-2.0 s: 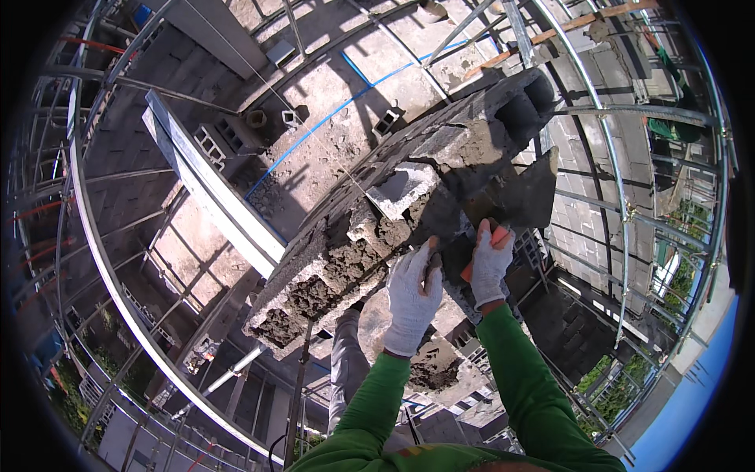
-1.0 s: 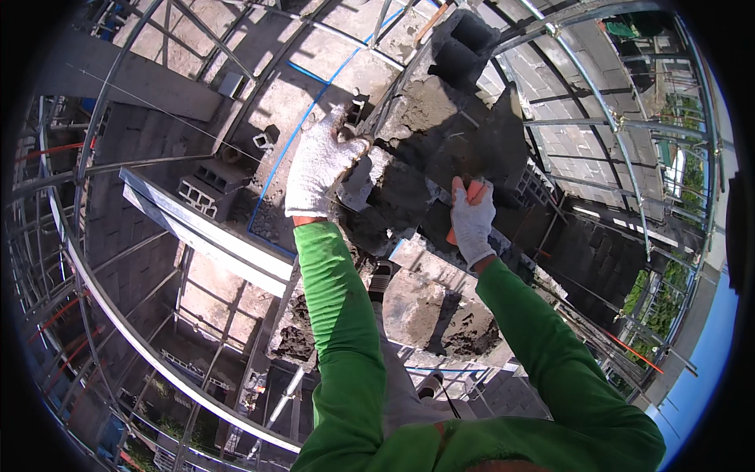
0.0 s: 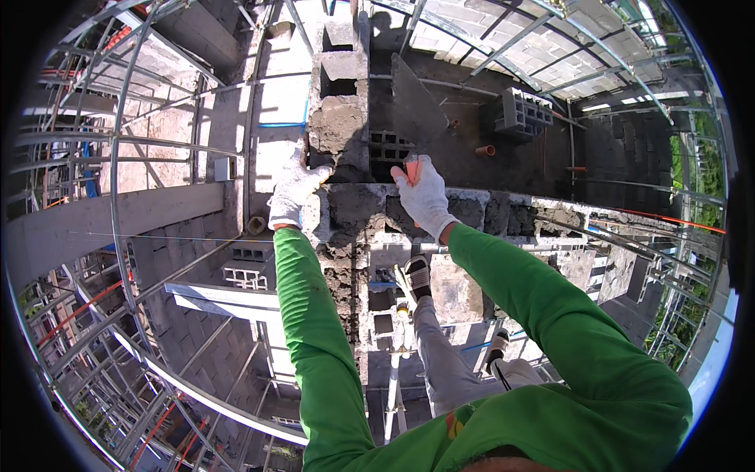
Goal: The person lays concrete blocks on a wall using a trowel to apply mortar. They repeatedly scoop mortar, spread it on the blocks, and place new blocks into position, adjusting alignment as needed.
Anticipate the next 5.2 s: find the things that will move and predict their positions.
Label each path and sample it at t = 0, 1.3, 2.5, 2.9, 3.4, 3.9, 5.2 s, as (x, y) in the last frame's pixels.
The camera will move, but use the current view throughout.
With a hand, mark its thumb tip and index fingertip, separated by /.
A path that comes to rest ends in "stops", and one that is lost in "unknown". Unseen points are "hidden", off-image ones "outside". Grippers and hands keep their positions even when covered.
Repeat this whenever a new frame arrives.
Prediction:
steel trowel with orange handle: (416, 114) (527, 329) (520, 286) (513, 299) (511, 290) (508, 300) (545, 322)
left hand: (327, 169)/(308, 142) (461, 306)/(461, 292) (536, 271)/(541, 268) (531, 265)/(535, 262) (526, 274)/(536, 266) (524, 275)/(530, 264) (461, 325)/(453, 310)
right hand: (395, 172)/(414, 169) (509, 342)/(506, 346) (513, 286)/(510, 290) (499, 303)/(498, 305) (502, 296)/(497, 301) (494, 304)/(493, 307) (541, 362)/(542, 358)

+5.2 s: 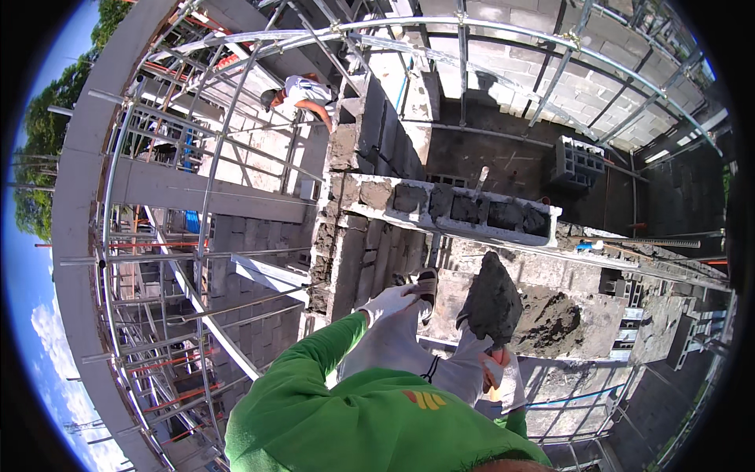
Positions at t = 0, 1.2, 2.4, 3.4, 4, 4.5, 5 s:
steel trowel with orange handle: (493, 314) (315, 109) (518, 374) (505, 384) (386, 136) (372, 104) (363, 114)
left hand: (415, 299)/(416, 290) (356, 381)/(358, 377) (323, 24)/(321, 26) (313, 122)/(314, 120) (347, 356)/(348, 351) (374, 407)/(375, 404) (349, 387)/(352, 384)
right hand: (483, 356)/(487, 356) (330, 123)/(321, 132) (490, 404)/(496, 411) (481, 405)/(482, 412) (379, 177)/(389, 175) (375, 122)/(378, 118) (378, 144)/(383, 141)

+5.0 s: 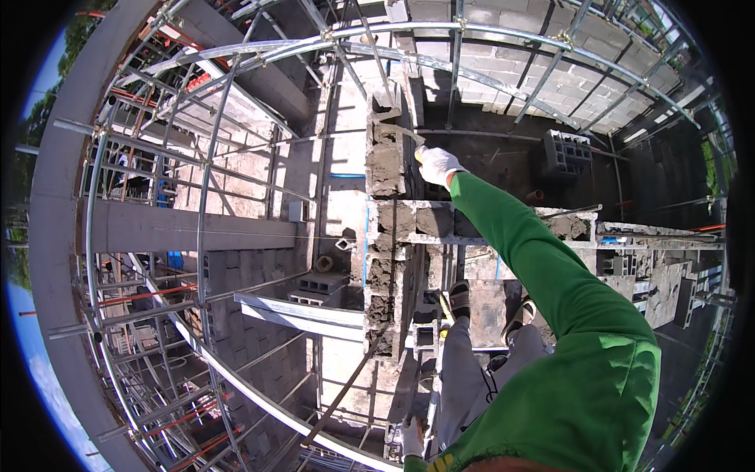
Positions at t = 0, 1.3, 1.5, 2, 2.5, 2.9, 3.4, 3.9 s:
steel trowel with orange handle: (401, 131) (551, 345) (542, 338) (552, 326) (546, 331) (545, 329) (546, 324) (573, 349)
left hand: (415, 417)/(416, 413) (545, 290)/(545, 283) (559, 287)/(556, 282) (572, 298)/(573, 295) (562, 310)/(565, 309) (558, 316)/(568, 305) (564, 314)/(572, 307) (518, 313)/(522, 303)
right hand: (422, 165)/(424, 161) (535, 342)/(534, 345) (528, 339)/(529, 342) (538, 340)/(539, 342) (533, 330)/(530, 337) (527, 334)/(528, 338) (540, 325)/(535, 326) (561, 366)/(560, 369)

